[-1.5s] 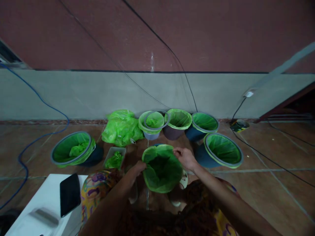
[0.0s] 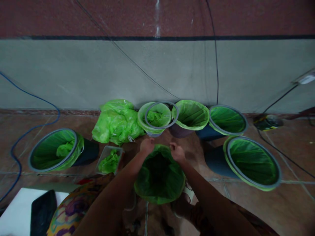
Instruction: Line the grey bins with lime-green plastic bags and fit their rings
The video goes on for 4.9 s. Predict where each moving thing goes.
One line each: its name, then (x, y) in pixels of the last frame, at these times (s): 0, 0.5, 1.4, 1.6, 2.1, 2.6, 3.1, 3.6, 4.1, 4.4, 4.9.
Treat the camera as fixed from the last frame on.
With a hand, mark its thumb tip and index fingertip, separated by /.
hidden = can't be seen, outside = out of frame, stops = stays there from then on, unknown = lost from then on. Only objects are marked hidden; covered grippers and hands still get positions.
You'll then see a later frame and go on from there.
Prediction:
grey bin: (159, 176) (159, 174) (157, 168) (156, 169) (156, 168) (157, 169) (155, 164) (154, 168) stops
lime-green plastic bag: (159, 174) (159, 173) (157, 166) (156, 167) (156, 166) (157, 167) (155, 162) (154, 166) stops
left hand: (153, 143)/(156, 142) (153, 149)/(156, 146) (143, 143)/(141, 139) (143, 145)/(144, 144) (143, 148)/(144, 140) (149, 144)/(150, 141) (140, 146)/(140, 142) (136, 158)/(125, 149) (143, 143)/(145, 142) (140, 147)/(143, 142) (144, 143)/(144, 138)

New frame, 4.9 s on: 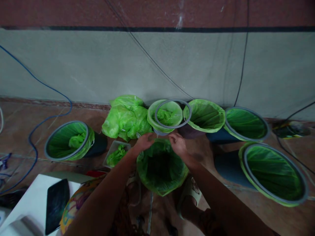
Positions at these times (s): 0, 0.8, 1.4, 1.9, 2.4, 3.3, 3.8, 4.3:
grey bin: (162, 168) (165, 161) (166, 163) (164, 163) (165, 164) (162, 168) (161, 168) (160, 168)
lime-green plastic bag: (162, 167) (165, 159) (166, 161) (164, 161) (165, 162) (163, 166) (161, 166) (160, 166)
left hand: (154, 141)/(154, 136) (146, 147)/(145, 146) (142, 146)/(137, 144) (153, 141)/(155, 139) (160, 136)/(161, 135) (145, 156)/(139, 148) (155, 142)/(157, 141) (153, 146)/(157, 142)
right hand: (169, 139)/(167, 139) (174, 139)/(174, 134) (174, 137)/(174, 135) (175, 143)/(173, 143) (171, 136)/(168, 136) (172, 140)/(172, 136) (172, 143)/(169, 143) (171, 146)/(170, 147)

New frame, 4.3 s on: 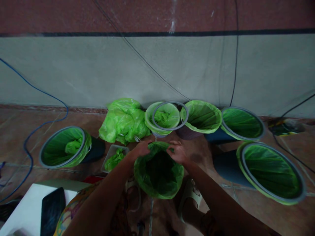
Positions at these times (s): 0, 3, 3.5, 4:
grey bin ring: (170, 116) (163, 135) (157, 170) (162, 169)
left hand: (151, 149)/(155, 144) (128, 134)/(134, 136) (131, 165)/(132, 167) (140, 164)/(139, 166)
right hand: (169, 148)/(168, 149) (180, 144)/(181, 149) (176, 174)/(177, 177) (184, 172)/(184, 174)

